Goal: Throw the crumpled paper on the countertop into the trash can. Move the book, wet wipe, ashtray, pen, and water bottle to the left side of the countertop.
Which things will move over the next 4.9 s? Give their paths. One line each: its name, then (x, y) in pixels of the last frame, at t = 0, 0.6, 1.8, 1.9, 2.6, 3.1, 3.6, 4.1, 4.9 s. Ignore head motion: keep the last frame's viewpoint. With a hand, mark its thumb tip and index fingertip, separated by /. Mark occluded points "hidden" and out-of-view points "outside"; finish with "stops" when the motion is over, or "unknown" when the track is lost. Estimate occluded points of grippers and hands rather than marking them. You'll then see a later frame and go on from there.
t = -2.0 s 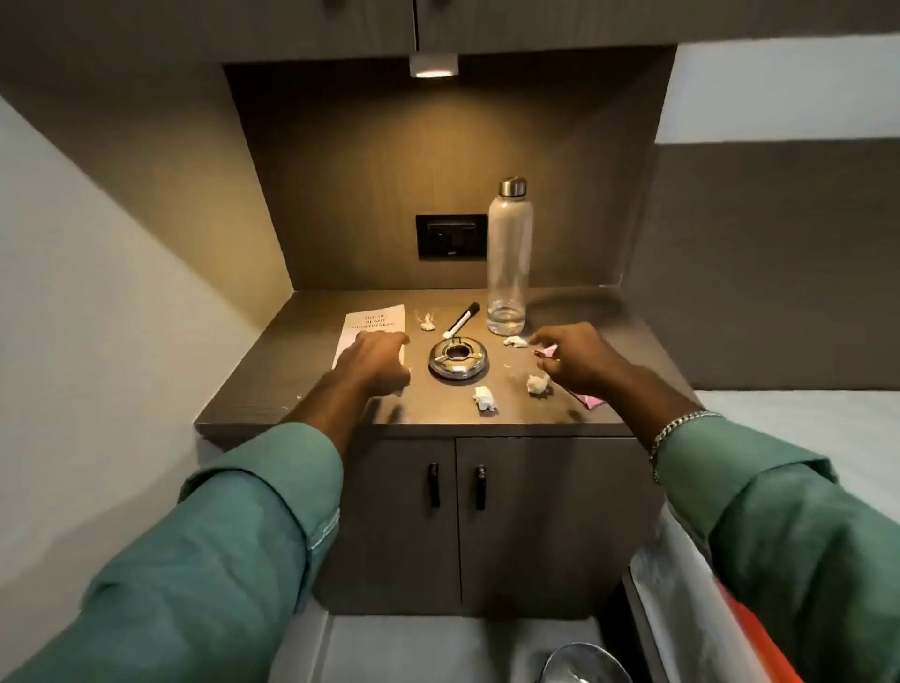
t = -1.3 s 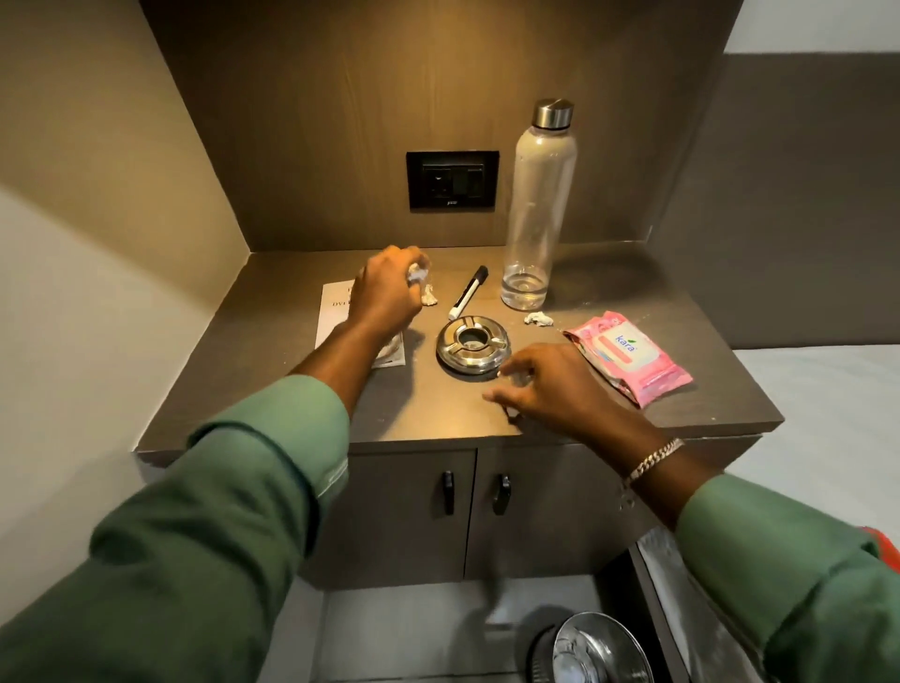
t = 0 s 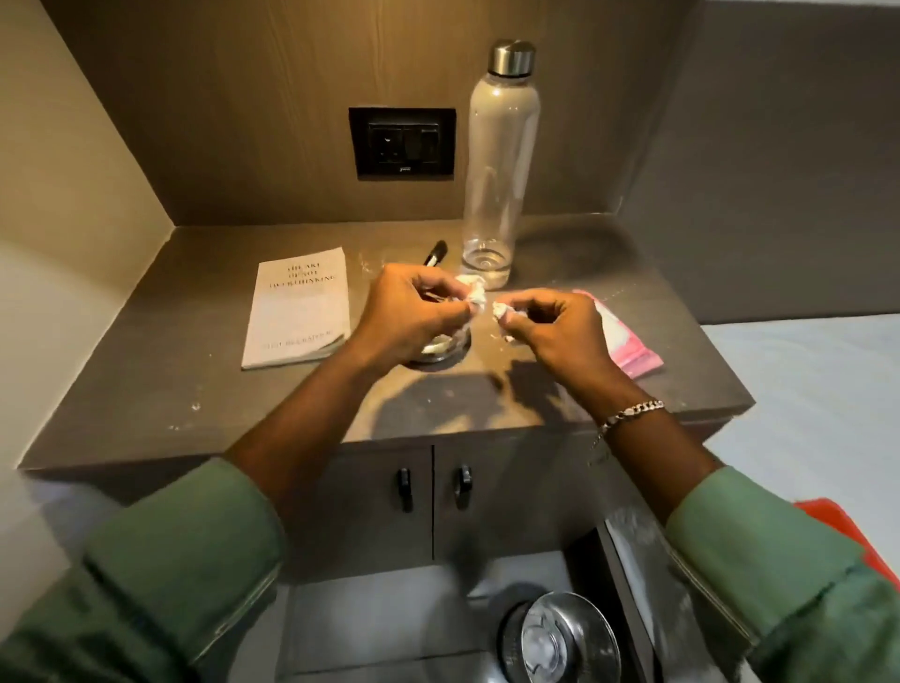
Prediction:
crumpled white paper: (472, 292) (595, 610) hidden hidden hidden hidden hidden hidden hidden
white paperback book: (298, 307) (298, 307) (298, 307) (302, 299) (239, 249) (192, 252) (182, 252) stops
pink wet wipes pack: (622, 338) (622, 338) (622, 338) (622, 338) (622, 338) (622, 338) (622, 338) (588, 341) (277, 247)
left hand: (473, 307)/(469, 300) (595, 625)/(590, 615) (261, 352)/(243, 327) (251, 342)/(231, 335) (177, 267)/(166, 273) (169, 290)/(154, 285) (346, 261)/(356, 259) (542, 297)/(534, 308) (220, 246)/(219, 247)
right hand: (503, 317)/(500, 304) (604, 618)/(598, 602) (352, 353)/(357, 338) (324, 330)/(333, 312) (251, 268)/(258, 261) (220, 267)/(231, 267) (386, 270)/(383, 266) (644, 343)/(647, 356) (307, 253)/(320, 249)

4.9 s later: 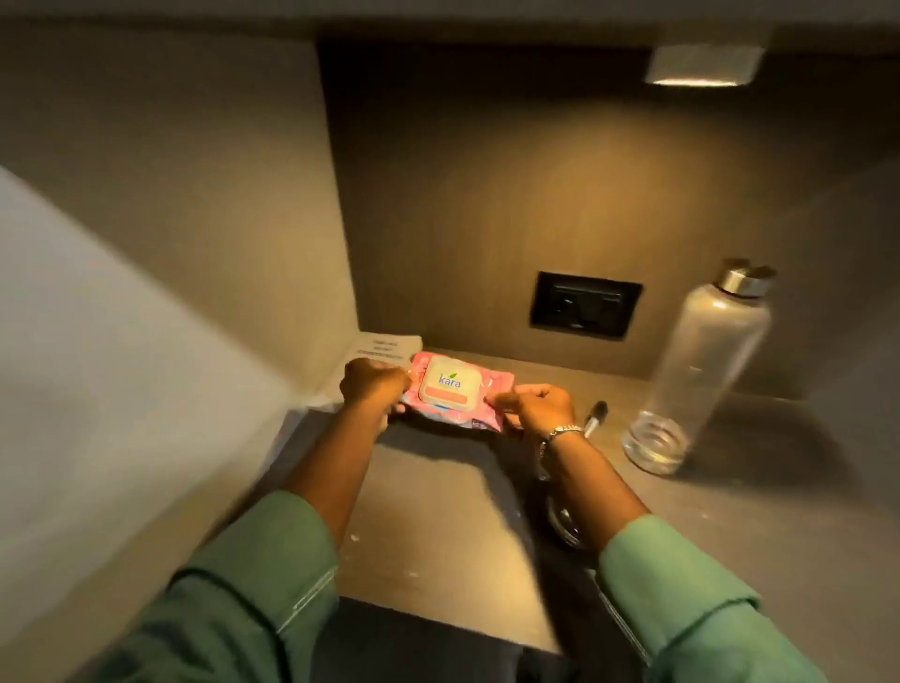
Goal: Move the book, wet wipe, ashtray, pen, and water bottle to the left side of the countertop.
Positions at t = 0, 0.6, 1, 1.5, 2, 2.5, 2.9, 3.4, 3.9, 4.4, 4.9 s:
pink wet wipes pack: (456, 389) (387, 343) stops
round steel ashtray: (564, 518) (564, 518) (564, 518) (584, 508) (380, 371) (352, 382) stops
black and white marker pen: (595, 418) (595, 418) (595, 418) (595, 418) (595, 418) (595, 418) (592, 420) (419, 413) (405, 401) stops
clear water bottle with steel cap: (697, 369) (697, 369) (697, 369) (697, 369) (697, 369) (697, 369) (697, 369) (697, 369) (697, 369) (696, 370) (570, 314)
left hand: (410, 381)/(407, 379) (358, 374)/(359, 344) (355, 417)/(350, 398) (350, 432)/(336, 408) (341, 444)/(327, 421) (339, 453)/(329, 424) (342, 452)/(332, 423) (339, 453)/(330, 416) (356, 390)/(358, 373) (730, 362)/(711, 298) (591, 302)/(568, 269)
right hand: (484, 404)/(499, 404) (412, 346)/(422, 346) (464, 400)/(478, 393) (562, 557)/(600, 475) (351, 400)/(402, 348) (342, 388)/(394, 348) (566, 435)/(587, 436) (402, 423)/(420, 426) (461, 417)/(464, 424) (643, 430)/(711, 417) (532, 374)/(567, 356)

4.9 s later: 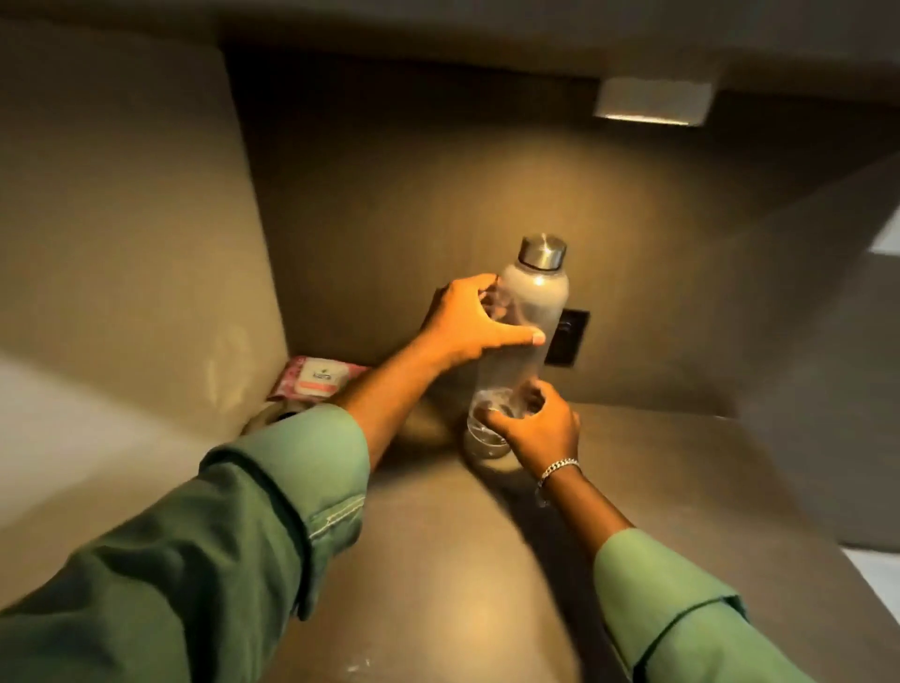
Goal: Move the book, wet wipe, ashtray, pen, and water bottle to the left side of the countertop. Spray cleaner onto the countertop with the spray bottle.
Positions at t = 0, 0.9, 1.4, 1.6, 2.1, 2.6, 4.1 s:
clear water bottle with steel cap: (516, 348) (389, 320) stops
left hand: (537, 338)/(512, 300) (383, 333)/(355, 312) (817, 655)/(816, 637) outside outside outside outside/(476, 624)
right hand: (479, 412)/(515, 388) (393, 403)/(432, 366) outside outside outside outside outside

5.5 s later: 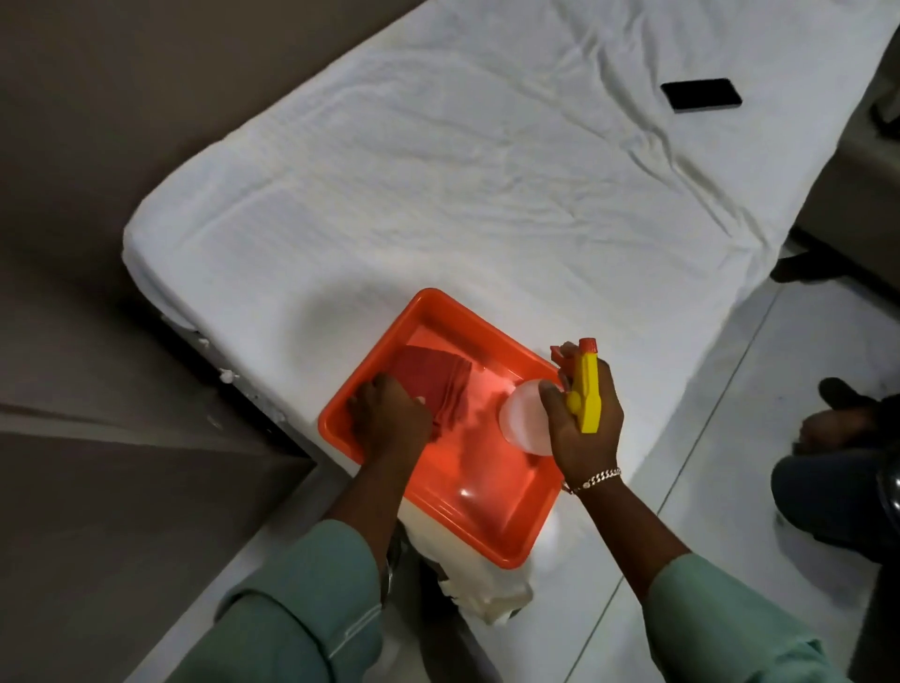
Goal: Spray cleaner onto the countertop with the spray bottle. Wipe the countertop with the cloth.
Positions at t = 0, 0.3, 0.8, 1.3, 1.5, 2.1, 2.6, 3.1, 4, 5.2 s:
folded red cloth: (429, 386) (430, 399) outside outside outside outside outside outside outside hidden
left hand: (420, 398)/(389, 382) (428, 405)/(409, 386) outside unknown
right hand: (549, 382)/(571, 340) (545, 479)/(583, 476) outside outside outside outside outside outside unknown

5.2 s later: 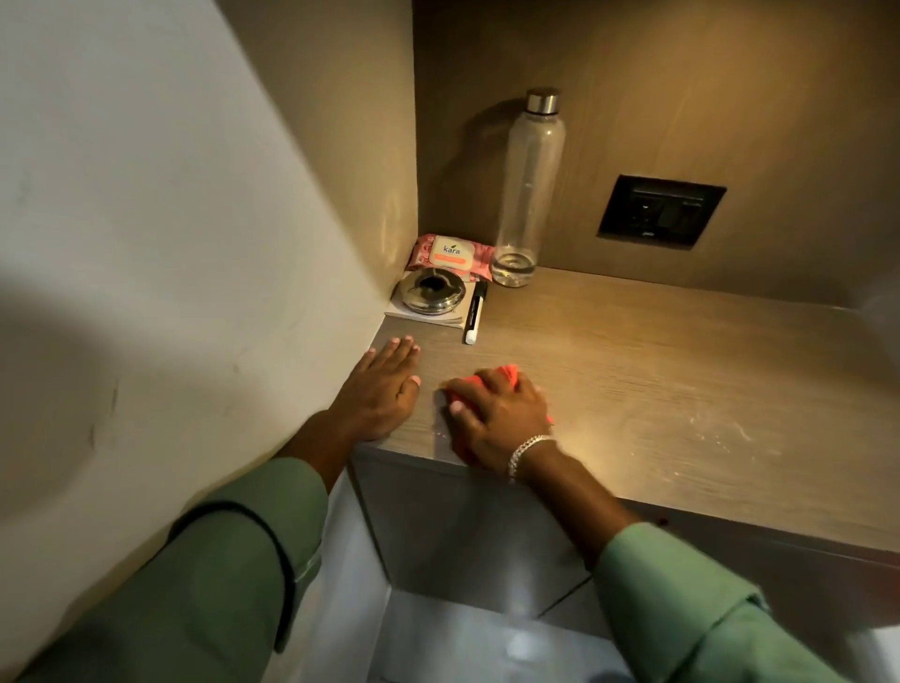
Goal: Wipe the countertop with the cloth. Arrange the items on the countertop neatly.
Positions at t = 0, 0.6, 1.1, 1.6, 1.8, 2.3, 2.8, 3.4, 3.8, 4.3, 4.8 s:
folded red cloth: (488, 399) (474, 426) (873, 493) (587, 405) (764, 434) (869, 510) outside outside hidden hidden hidden
left hand: (413, 376)/(416, 341) (418, 380)/(419, 343) (441, 394)/(428, 347) (462, 390)/(446, 346) (521, 391)/(500, 355) (869, 495)/(856, 489) outside outside outside (589, 151)/(585, 133) (557, 158)/(502, 121)
right hand: (456, 404)/(451, 382) (428, 452)/(429, 420) (842, 479)/(842, 455) (560, 434)/(551, 405) (724, 436)/(722, 408) (896, 528)/outside outside outside outside (631, 280)/(648, 261) (514, 211)/(540, 190)

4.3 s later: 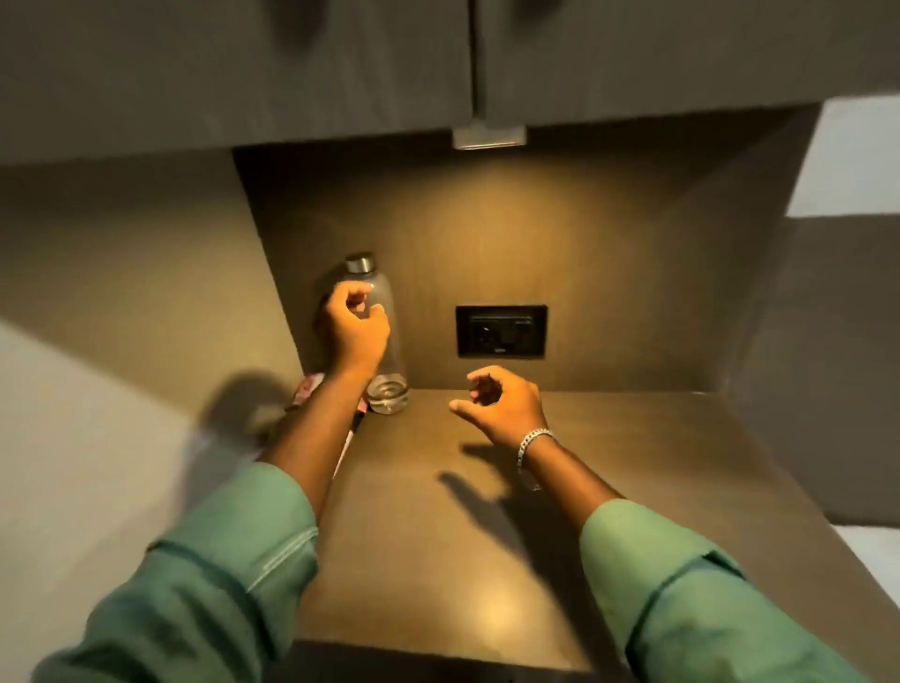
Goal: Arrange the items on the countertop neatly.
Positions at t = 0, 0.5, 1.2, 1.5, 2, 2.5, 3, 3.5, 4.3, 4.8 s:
round steel ashtray: (299, 433) (299, 433) (299, 433) (299, 433) (299, 433) (299, 433) (296, 429) (297, 427) (563, 405) (571, 404)
clear water bottle with steel cap: (380, 335) (375, 336) (594, 333) (688, 333) (684, 339) (665, 351) stops
left hand: (374, 309)/(372, 294) (384, 307)/(343, 280) (617, 297)/(592, 279) (706, 306)/(681, 282) (685, 311)/(675, 298) (466, 364)/(463, 353) (289, 432)/(285, 415) (281, 435)/(273, 436) (538, 406)/(542, 409) (556, 415)/(561, 405)
right hand: (449, 409)/(466, 388) (362, 352)/(392, 329) (580, 352)/(620, 328) (666, 349)/(707, 330) (667, 352)/(701, 329) (552, 403)/(584, 390) (310, 461)/(334, 454) (322, 424)/(334, 424) (585, 423)/(589, 415) (592, 412)/(601, 413)

